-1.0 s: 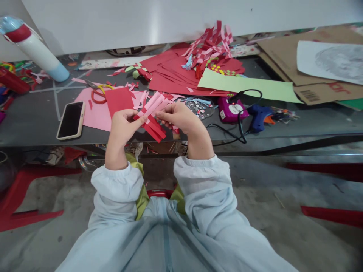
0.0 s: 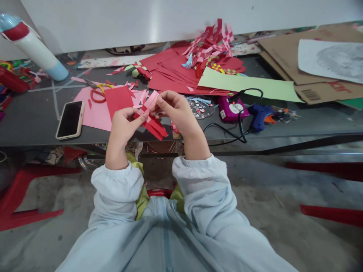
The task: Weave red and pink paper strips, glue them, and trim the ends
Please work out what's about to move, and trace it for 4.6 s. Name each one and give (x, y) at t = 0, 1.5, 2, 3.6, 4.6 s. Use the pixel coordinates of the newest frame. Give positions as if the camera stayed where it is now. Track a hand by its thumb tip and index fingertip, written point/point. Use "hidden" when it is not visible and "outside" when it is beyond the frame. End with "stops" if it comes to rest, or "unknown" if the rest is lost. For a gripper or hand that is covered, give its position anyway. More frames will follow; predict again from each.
left hand: (152, 115)/(146, 118) (144, 105)/(139, 114) (139, 102)/(138, 115) (155, 116)/(147, 122) (152, 112)/(144, 121)
right hand: (156, 96)/(158, 106) (149, 121)/(156, 125) (150, 122)/(156, 124) (144, 115)/(155, 118) (155, 113)/(157, 113)

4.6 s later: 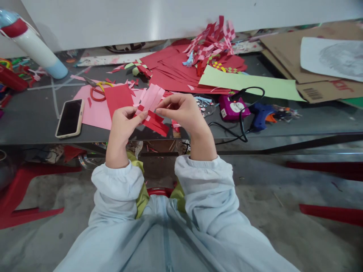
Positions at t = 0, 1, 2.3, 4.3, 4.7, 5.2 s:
red and pink woven paper piece: (149, 112) (148, 114) hidden (72, 101) (51, 113) (43, 117)
scissors with red and yellow handles: (96, 86) (96, 86) (96, 86) (96, 86) (96, 86) (103, 95)
right hand: (155, 112)/(157, 112) (162, 94)/(164, 100) (169, 138)/(172, 138) (129, 104)/(133, 106) (112, 97)/(114, 97) (107, 100)/(113, 95)

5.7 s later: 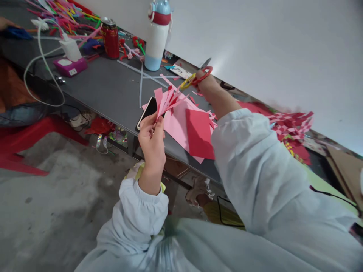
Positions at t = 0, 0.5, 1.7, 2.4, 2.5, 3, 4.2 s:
red and pink woven paper piece: (164, 104) (195, 122) (241, 153) (244, 144) (242, 143) (238, 145) (234, 141)
scissors with red and yellow handles: (197, 75) (258, 94) (324, 168) (333, 170) (331, 170) (328, 171) (332, 168)
left hand: (162, 116)/(162, 114) (183, 135)/(193, 121) (252, 158)/(225, 126) (247, 151)/(227, 151) (247, 151)/(226, 150) (243, 150)/(224, 151) (235, 145)/(217, 145)
right hand: (187, 78)/(186, 81) (230, 105)/(229, 107) (284, 178)/(272, 167) (291, 180)/(277, 166) (291, 180)/(275, 166) (289, 178)/(273, 166) (299, 169)/(278, 161)

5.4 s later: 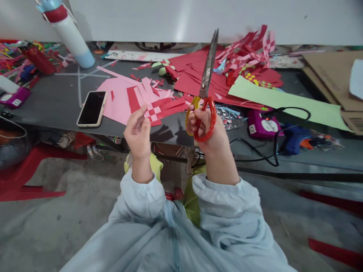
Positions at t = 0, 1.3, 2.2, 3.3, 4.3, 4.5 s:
red and pink woven paper piece: (153, 109) (129, 107) (130, 109) (122, 109) (134, 115) (134, 115)
scissors with red and yellow handles: (203, 97) (168, 129) (172, 133) (163, 145) (163, 140) (163, 140)
left hand: (148, 119)/(146, 107) (136, 114)/(129, 116) (130, 113)/(127, 116) (127, 115)/(121, 116) (145, 119)/(141, 125) (144, 118)/(141, 126)
right hand: (193, 109)/(191, 109) (170, 140)/(165, 145) (174, 145)/(163, 150) (161, 158)/(167, 159) (160, 156)/(166, 156) (160, 156)/(164, 156)

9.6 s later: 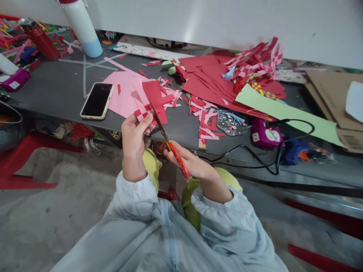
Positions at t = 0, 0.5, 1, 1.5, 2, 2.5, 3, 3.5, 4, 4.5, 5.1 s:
red and pink woven paper piece: (144, 108) (145, 109) (146, 108) (146, 108) (146, 108) (146, 108) (146, 107) (146, 108) (143, 108) (136, 105) (172, 111)
scissors with red and yellow handles: (167, 139) (166, 141) (165, 139) (165, 139) (165, 139) (165, 139) (165, 138) (165, 139) (167, 139) (178, 134) (220, 117)
left hand: (155, 112)/(151, 117) (155, 113)/(152, 119) (158, 113)/(154, 118) (155, 115)/(153, 119) (155, 115)/(153, 121) (156, 115)/(153, 121) (156, 115)/(154, 122) (157, 116)/(153, 121) (154, 111)/(149, 119) (144, 104)/(138, 120) (180, 119)/(165, 127)
right hand: (167, 152)/(167, 155) (167, 155)/(164, 156) (165, 152)/(165, 158) (165, 150)/(166, 157) (164, 150)/(165, 157) (166, 151)/(166, 157) (165, 150)/(165, 156) (165, 150)/(165, 156) (166, 151)/(170, 156) (177, 138)/(174, 145) (194, 123)/(199, 122)

